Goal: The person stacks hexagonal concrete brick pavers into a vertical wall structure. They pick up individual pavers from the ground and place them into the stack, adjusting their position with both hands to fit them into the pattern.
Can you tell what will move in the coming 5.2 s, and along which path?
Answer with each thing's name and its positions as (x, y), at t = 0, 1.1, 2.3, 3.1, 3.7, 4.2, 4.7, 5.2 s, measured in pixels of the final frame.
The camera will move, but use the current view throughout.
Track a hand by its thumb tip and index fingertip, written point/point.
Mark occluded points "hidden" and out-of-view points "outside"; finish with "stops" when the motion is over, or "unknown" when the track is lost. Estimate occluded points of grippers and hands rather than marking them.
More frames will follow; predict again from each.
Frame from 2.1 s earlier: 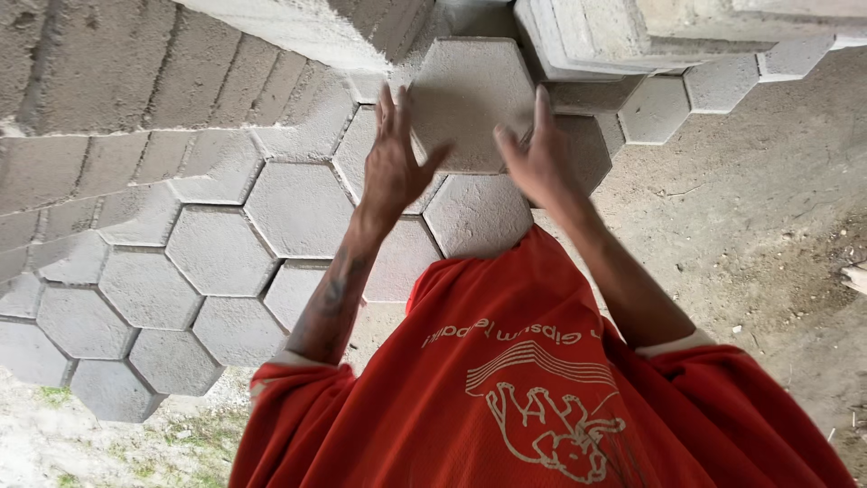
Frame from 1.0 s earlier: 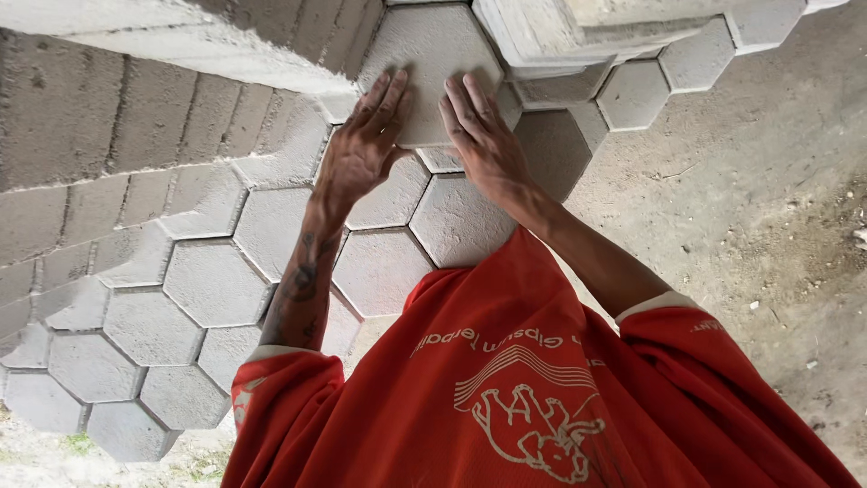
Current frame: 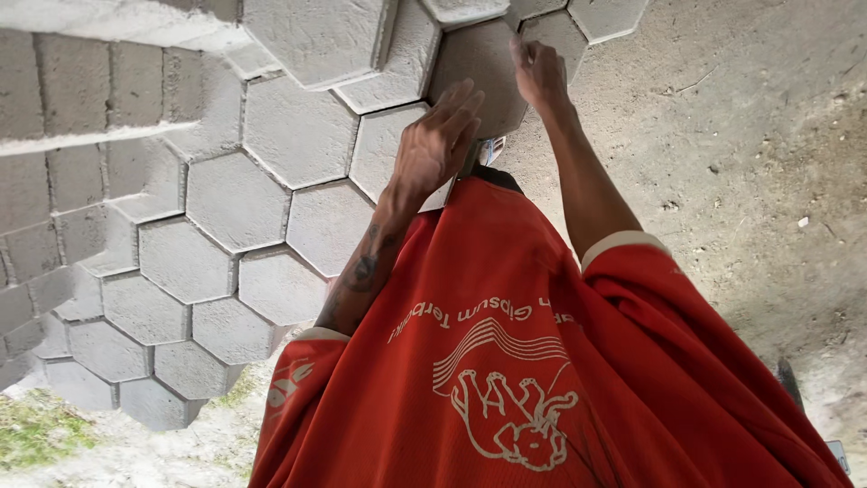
gray hexagonal concrete paver: (481, 75) (541, 98) (247, 18) outside (245, 0) (291, 101) stops
gray hexagonal concrete paver: hidden hidden (484, 69) (484, 69) (484, 69) (484, 69) (473, 80) (494, 104)
left hand: (473, 122)/(480, 98) (533, 75)/(528, 37) (191, 19)/(174, 11) (261, 67)/outside (283, 91)/(236, 44) (448, 224)/(444, 196) (483, 209)/(477, 191) (501, 169)/(490, 168)
right hand: (515, 40)/(514, 69) (570, 125)/(557, 124) outside (290, 59)/(246, 1) (326, 80)/(285, 41) (489, 168)/(487, 142) (507, 65)/(524, 47) (528, 121)/(534, 122)

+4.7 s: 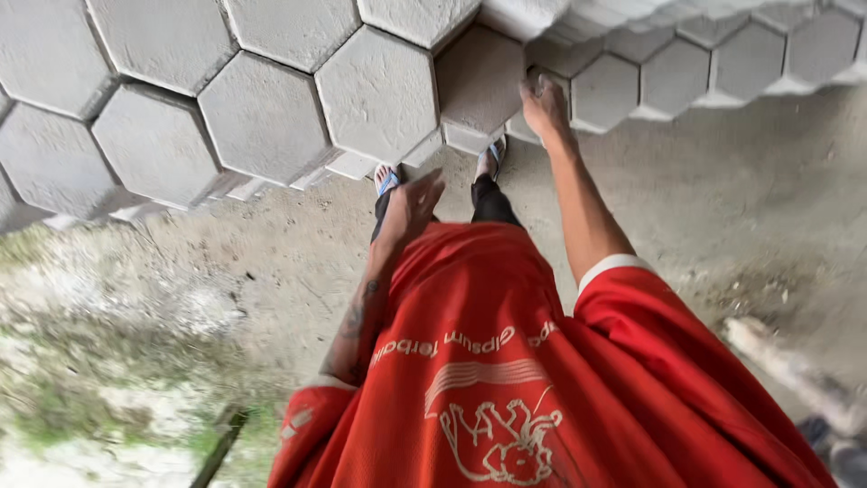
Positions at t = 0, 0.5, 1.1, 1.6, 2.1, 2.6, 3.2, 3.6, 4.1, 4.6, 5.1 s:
gray hexagonal concrete paver: (481, 79) (486, 111) (485, 116) (515, 155) (457, 60) outside outside outside outside hidden hidden
left hand: (441, 184)/(441, 168) (466, 167)/(454, 163) (466, 150)/(441, 131) (491, 166)/(463, 152) (374, 72)/(348, 33) outside outside outside outside (479, 174)/(477, 153) (484, 156)/(480, 148)
right hand: (523, 79)/(542, 77) (512, 140)/(513, 146) (526, 87)/(527, 81) (559, 130)/(567, 135) (558, 73)/(543, 85) outside outside outside outside (525, 148)/(525, 132) (523, 68)/(530, 64)

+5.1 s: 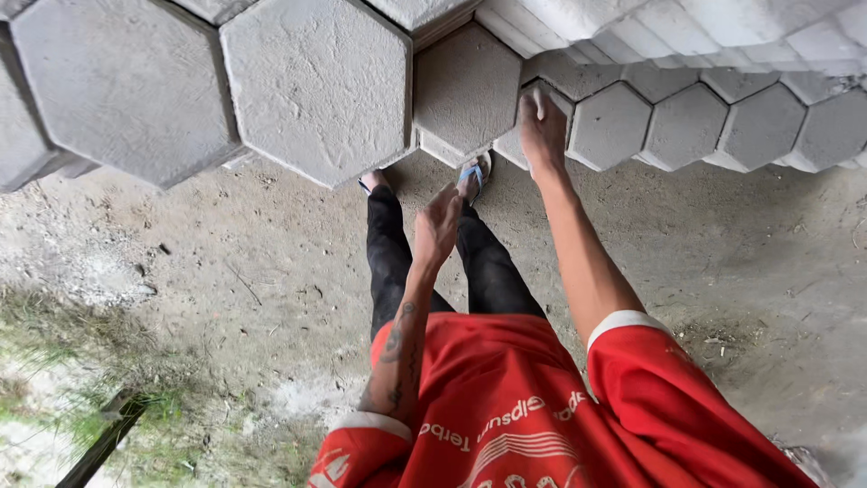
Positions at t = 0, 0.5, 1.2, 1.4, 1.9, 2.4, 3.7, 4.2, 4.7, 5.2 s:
gray hexagonal concrete paver: (467, 88) (462, 128) (464, 147) (478, 206) hidden hidden hidden hidden hidden hidden
left hand: (457, 198)/(453, 184) (437, 165)/(419, 156) (428, 176)/(415, 147) (442, 232)/(416, 198) (51, 246)/outside unknown
right hand: (528, 92)/(537, 88) (490, 175)/(489, 174) (509, 136)/(519, 130) (527, 197)/(540, 189) unknown

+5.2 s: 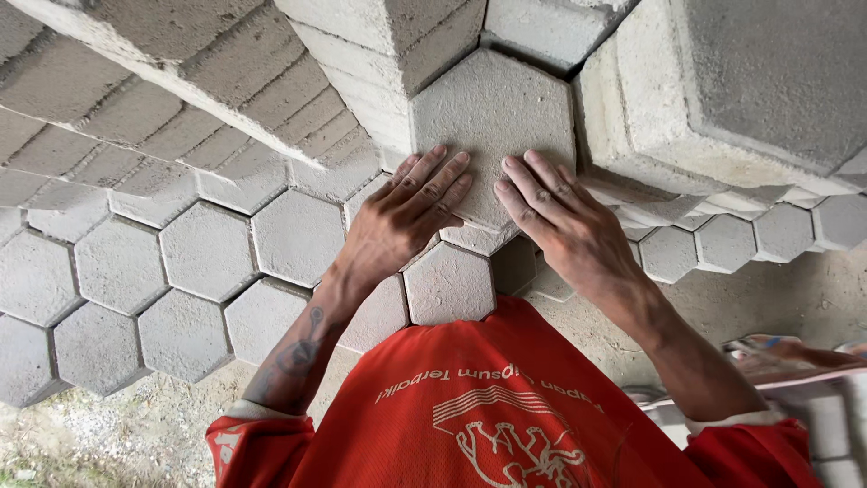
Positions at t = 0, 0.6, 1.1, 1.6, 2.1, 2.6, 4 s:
gray hexagonal concrete paver: (492, 137) (496, 130) (498, 135) (499, 180) hidden hidden hidden
gray hexagonal concrete paver: (513, 264) (513, 264) (513, 264) (513, 264) (513, 264) (513, 264) (553, 357)
left hand: (468, 218)/(474, 178) (478, 210)/(478, 175) (430, 181)/(438, 166) (431, 215)/(421, 164) (472, 315)/(466, 282) (522, 342)/(524, 338) (532, 357)/(511, 352)
right hand: (538, 215)/(492, 185) (530, 209)/(509, 177) (492, 228)/(499, 193) (501, 230)/(514, 206) unknown

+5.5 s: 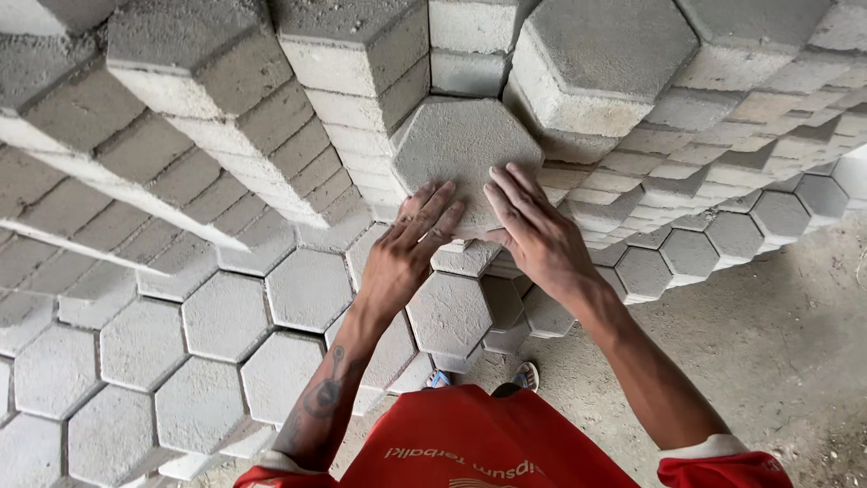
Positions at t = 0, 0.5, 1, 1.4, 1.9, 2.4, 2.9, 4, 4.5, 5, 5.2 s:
gray hexagonal concrete paver: (467, 163) (451, 110) (456, 133) (454, 129) (447, 127) (440, 156) (447, 154) (449, 108) (456, 112) (471, 157) (471, 157)
left hand: (441, 234)/(463, 207) (425, 173)/(437, 144) (416, 185)/(395, 139) (419, 170)/(389, 139) (405, 189)/(381, 153) (412, 212)/(370, 169) (427, 226)/(376, 167) (427, 176)/(396, 121) (442, 170)/(448, 154) (459, 288)/(455, 263) (498, 358)/(500, 342)
right hand: (483, 236)/(484, 186) (449, 184)/(457, 138) (472, 199)/(510, 149) (486, 165)/(525, 153) (498, 174)/(538, 153) (512, 205)/(537, 169) (447, 240)/(513, 183) (455, 178)/(464, 137) (462, 186)/(458, 144) (512, 282)/(506, 256) (530, 331)/(523, 316)

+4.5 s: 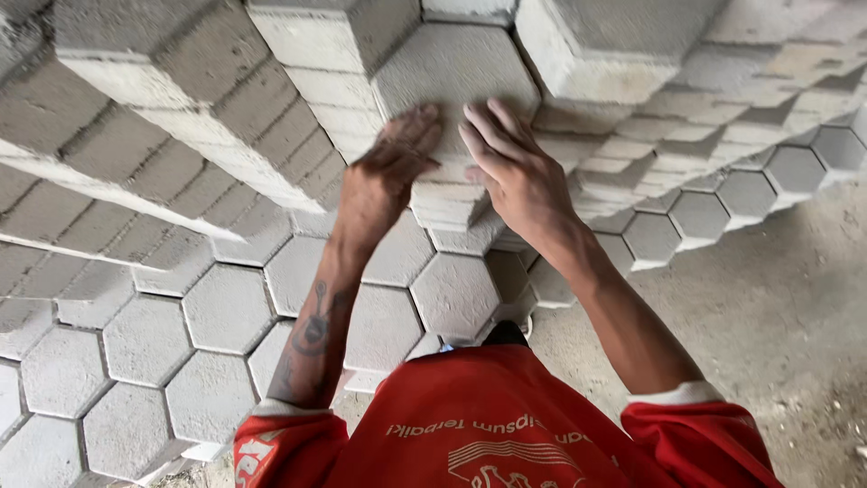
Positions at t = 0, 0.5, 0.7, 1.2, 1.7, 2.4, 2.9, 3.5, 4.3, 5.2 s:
gray hexagonal concrete paver: (454, 88) (474, 139) (474, 139) (474, 139) (474, 139) (474, 139) (474, 139) (474, 139) hidden hidden
gray hexagonal concrete paver: (508, 275) (508, 275) (508, 275) (508, 275) (499, 271) (511, 304) (547, 335) (549, 286) (483, 140) (465, 76)
left hand: (442, 156)/(447, 138) (465, 279)/(460, 254) (508, 344)/(510, 328) (538, 346)/(532, 340) (506, 321)/(503, 326) (499, 317)/(484, 312) (532, 351)/(514, 342) (514, 340)/(479, 305) (472, 241)/(475, 168) (445, 161)/(427, 88)
right hand: (464, 172)/(458, 125) (521, 270)/(515, 243) (540, 316)/(532, 299) (549, 310)/(550, 304) (520, 271)/(521, 268) (521, 289)/(532, 292) (560, 325)/(567, 320) (622, 305)/(615, 251) (510, 238)/(513, 169) (469, 158)/(487, 105)

